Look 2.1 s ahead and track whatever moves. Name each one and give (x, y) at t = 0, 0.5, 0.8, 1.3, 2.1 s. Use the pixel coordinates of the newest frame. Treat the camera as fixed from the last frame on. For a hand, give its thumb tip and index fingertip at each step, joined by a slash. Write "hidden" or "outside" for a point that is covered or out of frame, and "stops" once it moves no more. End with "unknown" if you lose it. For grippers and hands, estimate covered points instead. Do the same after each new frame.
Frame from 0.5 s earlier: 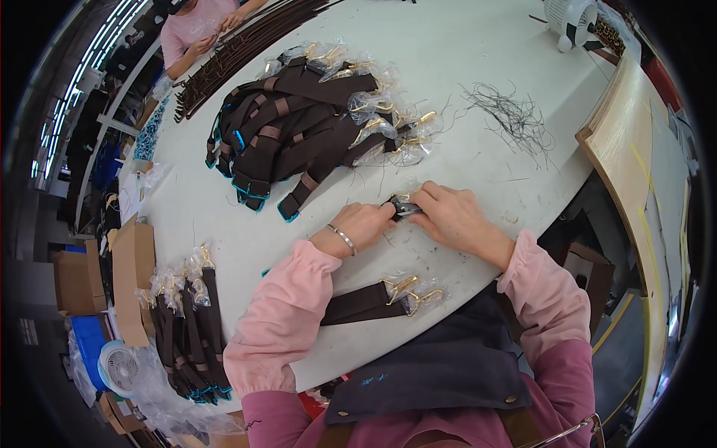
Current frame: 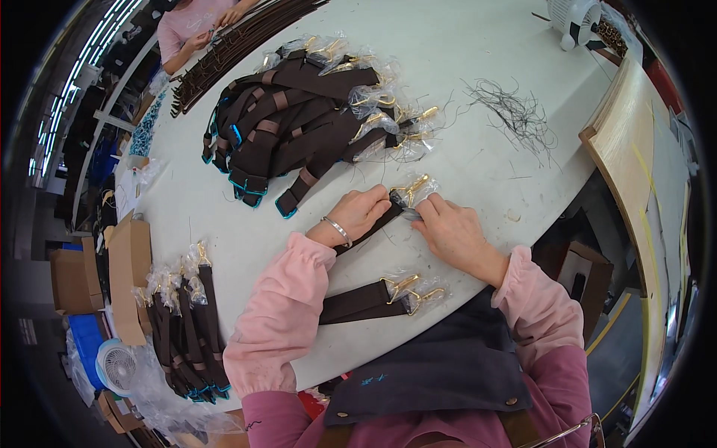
dark brown strap with plastic-wrapped gold clasp: (358, 237) (360, 238) (360, 238) (360, 237) (339, 232)
left hand: (388, 202)/(382, 205) (389, 207)/(386, 205) (388, 204)/(383, 205) (388, 204)/(383, 205) (313, 254)/(307, 237)
right hand: (417, 226)/(427, 215) (423, 223)/(422, 214) (419, 222)/(422, 216) (410, 223)/(420, 218) (431, 175)/(441, 180)

